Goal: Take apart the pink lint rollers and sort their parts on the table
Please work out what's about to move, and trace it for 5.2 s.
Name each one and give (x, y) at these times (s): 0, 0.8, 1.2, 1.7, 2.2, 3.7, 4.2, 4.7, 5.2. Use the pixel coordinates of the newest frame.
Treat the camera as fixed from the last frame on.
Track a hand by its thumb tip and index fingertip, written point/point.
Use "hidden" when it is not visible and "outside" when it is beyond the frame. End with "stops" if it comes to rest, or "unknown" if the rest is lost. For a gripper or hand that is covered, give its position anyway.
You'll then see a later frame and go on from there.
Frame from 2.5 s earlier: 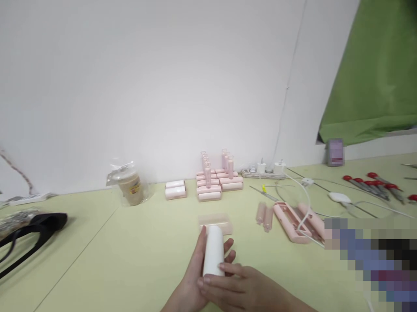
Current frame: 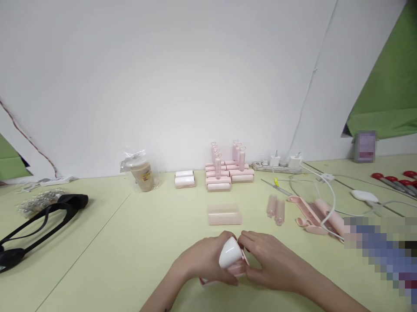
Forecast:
white lint roll: (228, 255) (226, 264) (228, 260) (239, 229) (227, 227) (235, 237) stops
pink roller frame: (235, 270) (233, 279) (234, 272) (253, 230) (227, 218) (235, 226) stops
translucent roller cover: (224, 215) (224, 215) (224, 215) (215, 215) (233, 236) (237, 241) stops
translucent pink handle: (272, 206) (272, 206) (272, 206) (272, 206) (272, 206) (255, 200) (237, 211) (233, 212) (236, 210)
left hand: (238, 285)/(237, 252) (238, 300)/(237, 260) (236, 281)/(239, 245) (221, 222)/(204, 196) (226, 242)/(220, 219) (226, 245)/(222, 215) (228, 245)/(224, 220) (223, 243)/(222, 221) (226, 247)/(211, 205)
right hand: (247, 266)/(245, 261) (254, 271)/(249, 276) (250, 264)/(248, 258) (245, 213)/(237, 213) (221, 218)/(218, 213) (251, 197)/(250, 192) (234, 213)/(238, 216) (262, 198)/(255, 193) (293, 216)/(293, 219)

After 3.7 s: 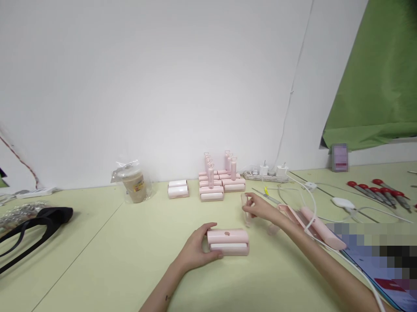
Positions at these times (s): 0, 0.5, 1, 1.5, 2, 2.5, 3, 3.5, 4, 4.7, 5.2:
white lint roll: (229, 248) (229, 247) (226, 247) (229, 247) (231, 249) (231, 246) (231, 247) (232, 247) (235, 248) (233, 211) (231, 196)
pink roller frame: (228, 236) (228, 236) (226, 237) (229, 236) (233, 240) (233, 238) (233, 237) (234, 238) (237, 239) (234, 204) (232, 191)
translucent roller cover: (230, 252) (230, 252) (228, 252) (230, 253) (232, 255) (231, 251) (231, 251) (231, 252) (235, 252) (232, 214) (230, 199)
translucent pink handle: (246, 209) (229, 220) (226, 221) (229, 220) (232, 224) (228, 221) (227, 221) (229, 222) (232, 222) (240, 193) (233, 181)
pink heart-shaped cap: hidden hidden hidden (285, 211) (244, 188) (227, 199) (226, 202) (229, 202) (229, 203) (245, 180) (234, 171)
left hand: (220, 257)/(215, 226) (221, 257)/(217, 230) (217, 255)/(215, 231) (219, 259)/(204, 215) (219, 202)/(237, 210) (212, 200)/(236, 222) (214, 197)/(234, 223) (221, 199)/(236, 211) (228, 202)/(229, 218) (186, 185)/(186, 185) (186, 193)/(166, 190)
right hand: (243, 206)/(242, 201) (227, 223)/(231, 225) (252, 207)/(246, 202) (282, 224)/(282, 227) (228, 191)/(232, 191) (226, 205)/(219, 191) (224, 209)/(228, 215) (225, 208)/(228, 211) (222, 212)/(228, 213) (239, 212)/(237, 203) (236, 194)/(239, 181)

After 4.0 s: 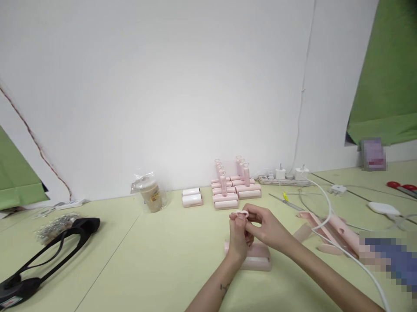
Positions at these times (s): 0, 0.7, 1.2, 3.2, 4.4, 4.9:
white lint roll: (253, 261) (248, 220) (246, 203) (249, 202) stops
pink roller frame: (254, 251) (249, 213) (246, 198) stops
translucent roller cover: (253, 266) (248, 224) (245, 207) (249, 206) stops
translucent pink handle: (246, 234) (254, 201) (245, 188) (247, 185) stops
pink heart-shaped cap: (242, 214) (258, 187) (246, 177) (246, 174) stops
white lint roll: (192, 199) (192, 199) (189, 199) (185, 203) (258, 238) (255, 243)
translucent roller cover: (192, 204) (190, 203) (190, 203) (186, 208) (223, 215) (220, 228)
round pink end cap: hidden hidden hidden hidden (241, 246) (240, 257)
left hand: (241, 212)/(244, 229) (198, 194)/(198, 194) (199, 202)/(179, 199) (195, 205)/(176, 198) (223, 222)/(216, 205) (221, 233)/(209, 218)
right hand: (235, 223)/(242, 224) (255, 222)/(251, 211) (250, 202)/(252, 188) (276, 274)/(258, 263) (254, 224)/(248, 230) (249, 229)/(244, 237)

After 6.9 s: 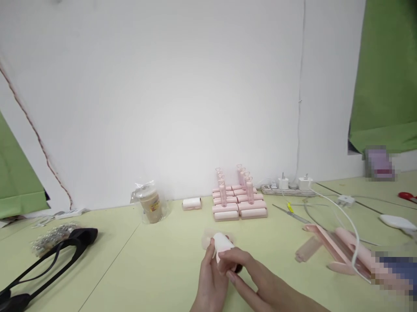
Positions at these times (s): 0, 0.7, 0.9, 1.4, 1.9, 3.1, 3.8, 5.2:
white lint roll: (224, 249) (224, 250) (229, 255) (227, 272) (224, 270) (230, 238) (266, 252) outside
round pink end cap: (225, 263) (234, 260) (237, 265) (228, 293) (226, 292) (234, 252) (280, 283) hidden
pink roller frame: (328, 247) (328, 247) (328, 247) (328, 247) (335, 252) (299, 230) (293, 265) outside
left hand: (214, 238)/(228, 239) (217, 239)/(224, 241) (222, 243)/(230, 246) (221, 245)/(227, 258) (218, 243)/(229, 251) (224, 221)/(233, 224) (269, 230)/(249, 217) outside/(264, 308)
right hand: (236, 279)/(222, 263) (234, 256)/(228, 248) (235, 261)/(228, 251) (236, 272)/(230, 277) (308, 250)/(303, 242) (275, 209)/(275, 205) (264, 217)/(263, 219) outside

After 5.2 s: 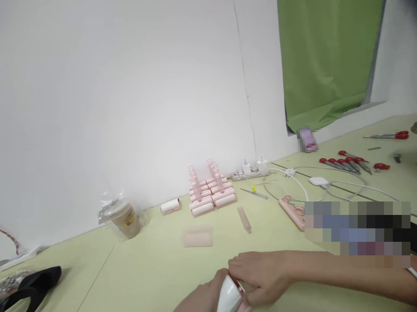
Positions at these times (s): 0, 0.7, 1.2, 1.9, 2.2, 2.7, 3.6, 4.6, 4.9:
white lint roll: (229, 296) (237, 259) (221, 234) (220, 250) (228, 250) (227, 250) (226, 250) (232, 270) (232, 270)
translucent roller cover: (197, 237) (197, 237) (223, 246) (224, 255) (228, 257) (227, 256) (226, 255) (233, 277) (233, 277)
pink roller frame: (242, 299) (249, 257) (214, 222) (214, 242) (219, 245) (219, 244) (219, 242) (226, 261) (225, 263)
translucent pink handle: (238, 236) (238, 236) (238, 236) (238, 236) (248, 287) (208, 239) hidden (219, 246) (216, 249)
pink heart-shaped cap: hidden hidden hidden hidden hidden hidden (282, 202) (290, 201) (281, 192)
left hand: outside/(235, 282) (223, 252)/(213, 231) (220, 253)/(210, 233) (222, 261)/(212, 235) (217, 250)/(216, 240) (218, 252)/(214, 238) (217, 254)/(214, 239) (221, 271)/(215, 255) (219, 276)/(209, 244)
right hand: (248, 298)/(241, 293) (242, 229)/(237, 243) (204, 217)/(205, 216) (211, 249)/(210, 236) (271, 289)/(267, 279) (227, 238)/(226, 236) unknown

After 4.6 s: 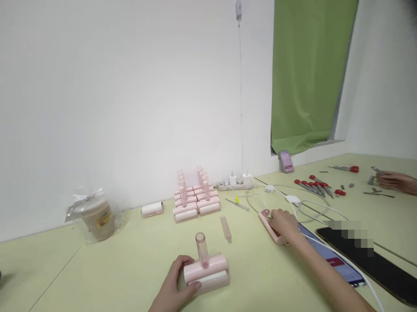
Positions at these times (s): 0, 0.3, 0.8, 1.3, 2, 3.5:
pink heart-shaped cap: (268, 214) (262, 204) (198, 229) (193, 229) (195, 230) (198, 230)
left hand: (198, 281)/(194, 264) (195, 286)/(189, 251) (194, 229)/(205, 221) (188, 229)/(211, 247) (203, 231)/(208, 237) (197, 237)/(209, 258)
right hand: (268, 217)/(271, 219) (258, 205)/(257, 206) (199, 235)/(202, 229) (200, 234)/(200, 237) (198, 235)/(196, 241) (199, 239)/(186, 224)

